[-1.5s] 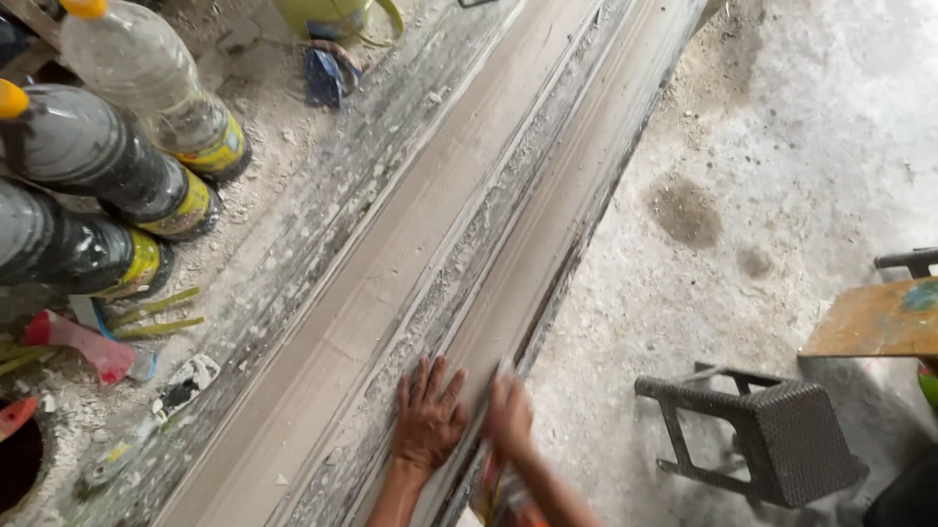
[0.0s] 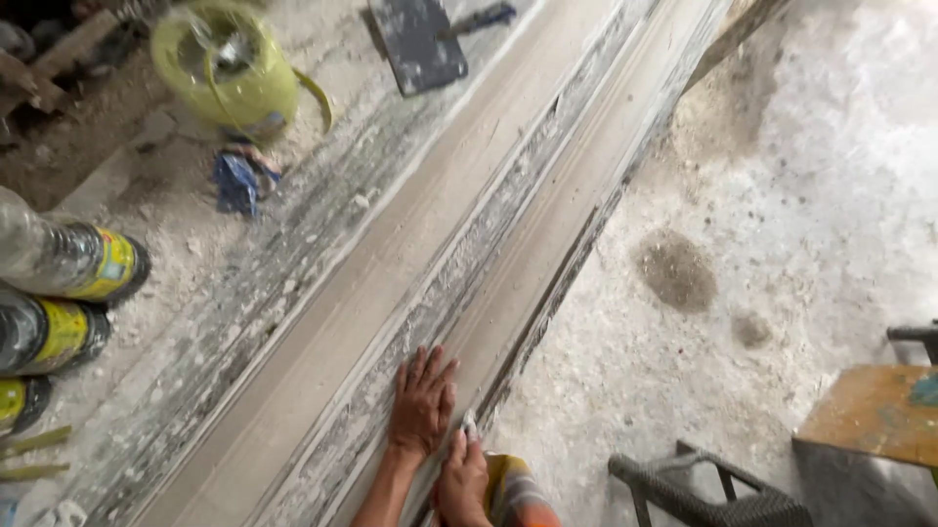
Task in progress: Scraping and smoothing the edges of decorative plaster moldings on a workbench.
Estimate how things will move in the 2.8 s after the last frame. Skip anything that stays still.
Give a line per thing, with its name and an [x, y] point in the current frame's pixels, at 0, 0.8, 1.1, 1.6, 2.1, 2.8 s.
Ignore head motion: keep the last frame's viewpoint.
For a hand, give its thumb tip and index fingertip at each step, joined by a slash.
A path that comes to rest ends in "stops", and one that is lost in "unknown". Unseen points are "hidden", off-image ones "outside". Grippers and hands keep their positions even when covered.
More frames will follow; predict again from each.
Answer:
small red-handled scraping knife: [457, 458] [527, 331] [621, 171] [601, 232] [577, 253] [634, 173]
left hand: [450, 387]/[454, 358] [471, 360]/[463, 336] [538, 260]/[525, 229] [539, 267]/[530, 233] [536, 270]/[528, 235] [522, 285]/[518, 256]
right hand: [466, 419]/[475, 410] [544, 288]/[539, 297] [618, 148]/[618, 156] [605, 196]/[594, 211] [593, 207]/[589, 222] [639, 133]/[626, 153]

